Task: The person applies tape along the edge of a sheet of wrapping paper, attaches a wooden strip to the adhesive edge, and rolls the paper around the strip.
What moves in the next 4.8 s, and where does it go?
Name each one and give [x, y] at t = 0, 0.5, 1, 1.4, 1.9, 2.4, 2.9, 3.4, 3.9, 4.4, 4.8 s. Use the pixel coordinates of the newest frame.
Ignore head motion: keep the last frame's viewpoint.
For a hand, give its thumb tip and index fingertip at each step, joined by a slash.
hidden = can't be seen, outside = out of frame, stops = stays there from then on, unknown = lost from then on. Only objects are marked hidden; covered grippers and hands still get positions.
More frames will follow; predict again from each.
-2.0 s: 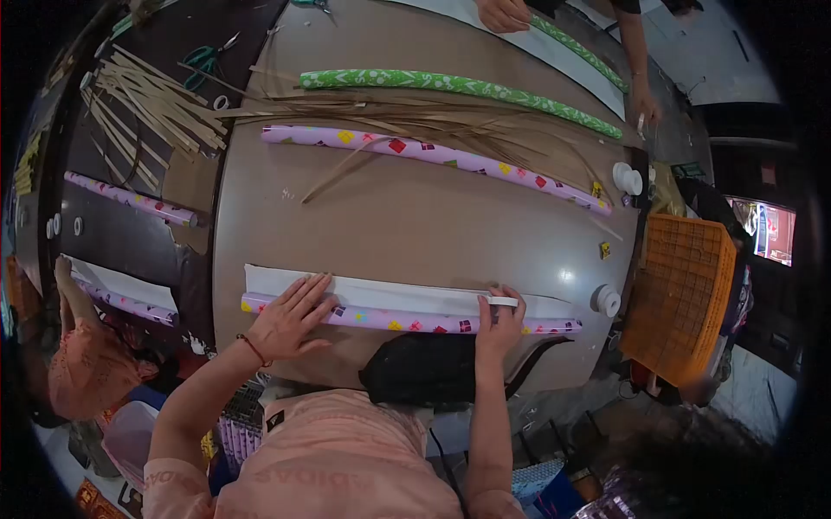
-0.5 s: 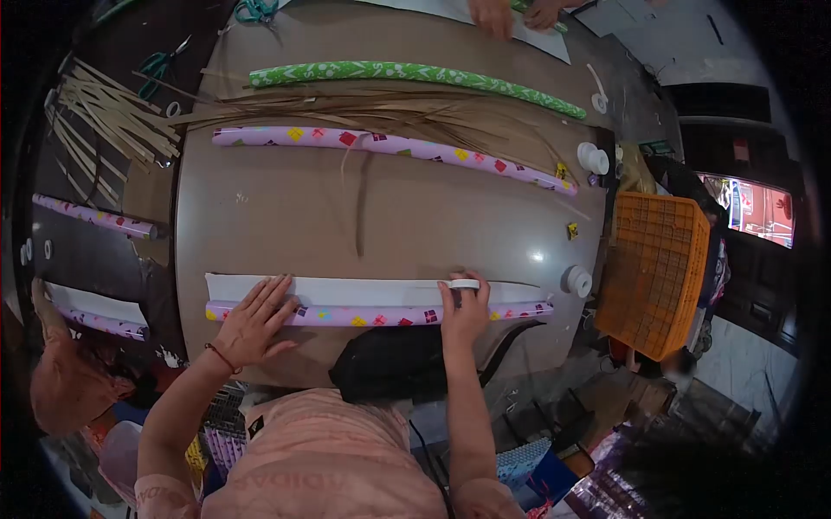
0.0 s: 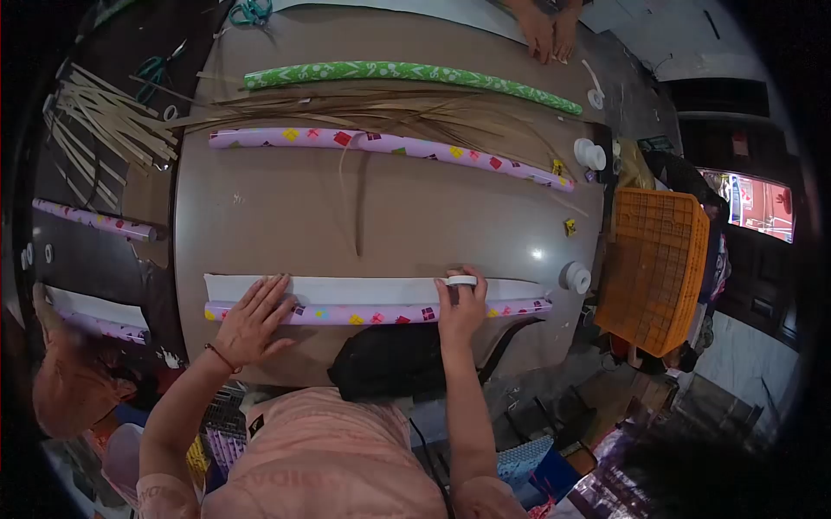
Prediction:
small white tape roll: [461, 280] [462, 279] [461, 277] [461, 276] [460, 275] [458, 276] [469, 290] [482, 291] [507, 293] [522, 313] [540, 300]
right hand: [439, 282]/[450, 275] [440, 282]/[451, 274] [440, 284]/[453, 276] [440, 281]/[454, 275] [438, 282]/[451, 277] [439, 283]/[453, 279] [452, 296]/[465, 280] [467, 295]/[479, 280] [490, 292]/[506, 278] [500, 310]/[504, 300] [523, 299]/[526, 292]

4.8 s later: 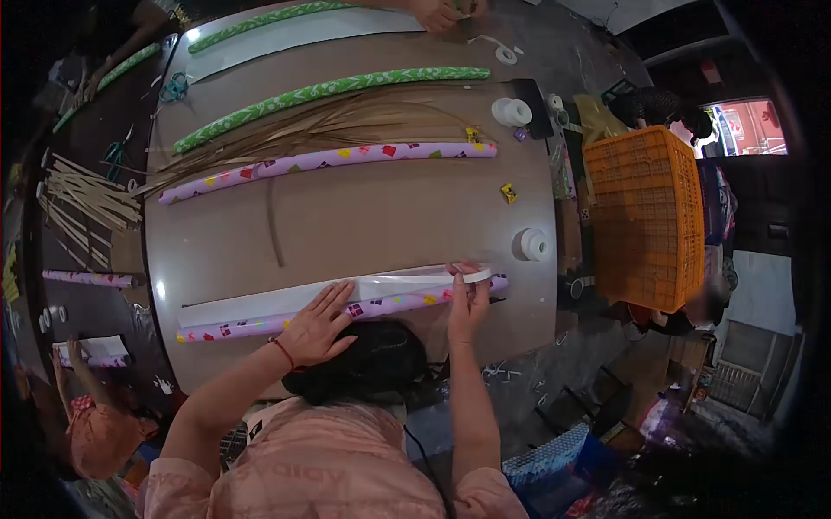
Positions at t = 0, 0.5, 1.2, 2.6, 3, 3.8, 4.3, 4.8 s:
small white tape roll: [476, 275] [492, 281] [484, 270] [478, 257] stops
right hand: [456, 278]/[457, 270] [477, 279]/[480, 268] [470, 275]/[474, 264] [463, 263]/[472, 255] stops

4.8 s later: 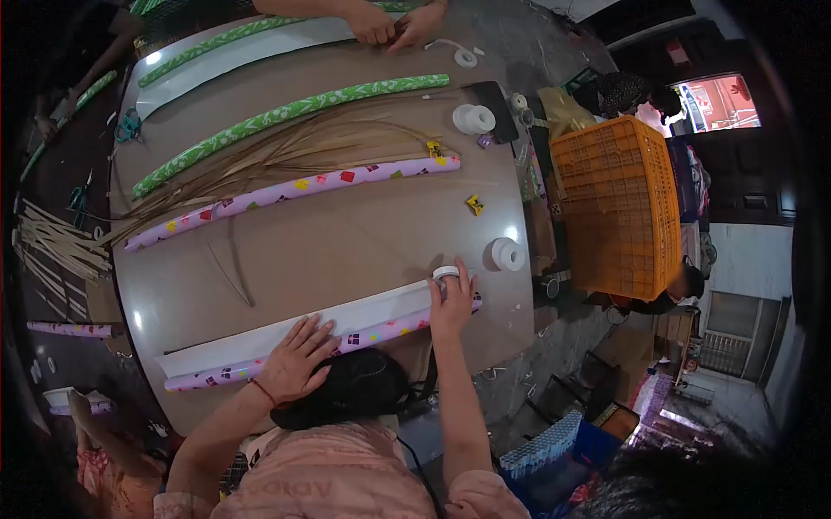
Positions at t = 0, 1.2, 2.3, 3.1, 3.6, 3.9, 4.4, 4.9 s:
small white tape roll: [445, 272] [441, 271] [442, 271] [440, 272] [464, 281] [484, 282] [492, 277] [488, 276]
right hand: [429, 281]/[440, 277] [431, 283]/[440, 276] [429, 281]/[440, 272] [431, 284]/[440, 277] [444, 289]/[465, 269] [467, 286]/[483, 270] [478, 284]/[486, 269] [472, 281]/[479, 271]

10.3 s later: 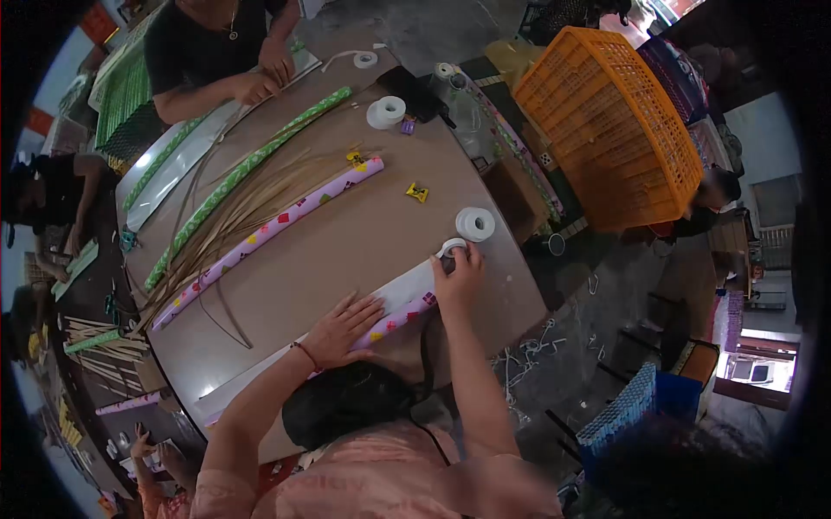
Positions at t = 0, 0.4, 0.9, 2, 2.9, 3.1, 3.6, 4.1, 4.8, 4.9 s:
left hand: [375, 354]/[382, 312] [388, 323]/[392, 280] [394, 317]/[403, 280] [413, 298]/[411, 284] [434, 271]/[433, 267] [433, 273]/[433, 268] [431, 271]/[429, 267] [425, 274]/[428, 265] [434, 270]/[432, 268] [432, 271]/[431, 269]
right hand: [434, 259]/[453, 249] [434, 260]/[452, 249] [435, 260]/[453, 249] [449, 264]/[451, 250] [453, 269]/[461, 259] [463, 267]/[465, 258] [447, 263]/[441, 255] [445, 263]/[442, 256] [446, 268]/[445, 264] [446, 268]/[444, 264]

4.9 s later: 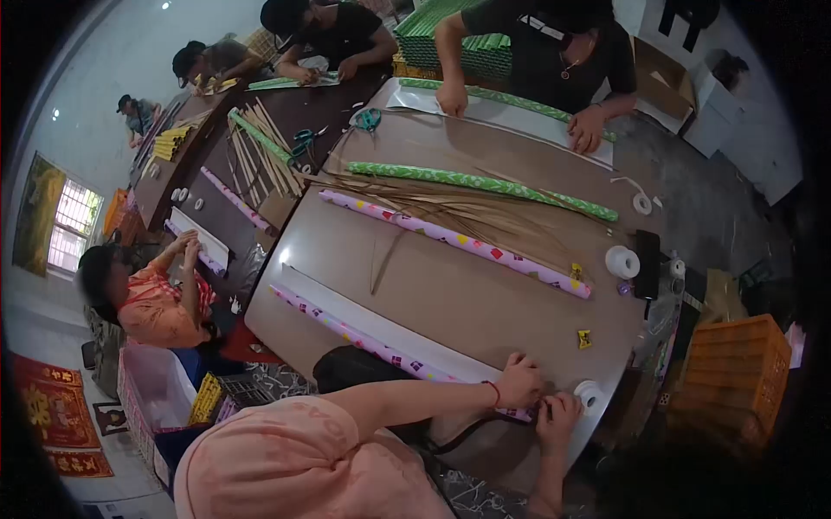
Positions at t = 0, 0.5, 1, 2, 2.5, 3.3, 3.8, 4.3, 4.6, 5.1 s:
pink patterned wrapping paper sheet with white backing: [386, 340] [386, 340] [386, 340] [386, 340] [386, 340] [386, 340] [407, 342] stops
short white strip of tape: hidden hidden hidden hidden [564, 436] [552, 415] [565, 428] stops
left hand: [533, 395]/[533, 392] [532, 392]/[533, 392] [533, 386]/[536, 382] [525, 442]/[540, 437] [535, 441]/[546, 435] [497, 369]/[500, 360] [504, 379]/[503, 371] [501, 382]/[501, 375] [503, 376]/[504, 373] [530, 390]/[540, 390]
right hand: [543, 404]/[545, 401] [543, 402]/[548, 399] [544, 400]/[549, 399] [566, 440]/[573, 427] [582, 442]/[584, 440] [548, 409]/[553, 403] [534, 397]/[549, 388] [535, 393]/[535, 399] [536, 390]/[540, 390] [540, 393]/[540, 390]

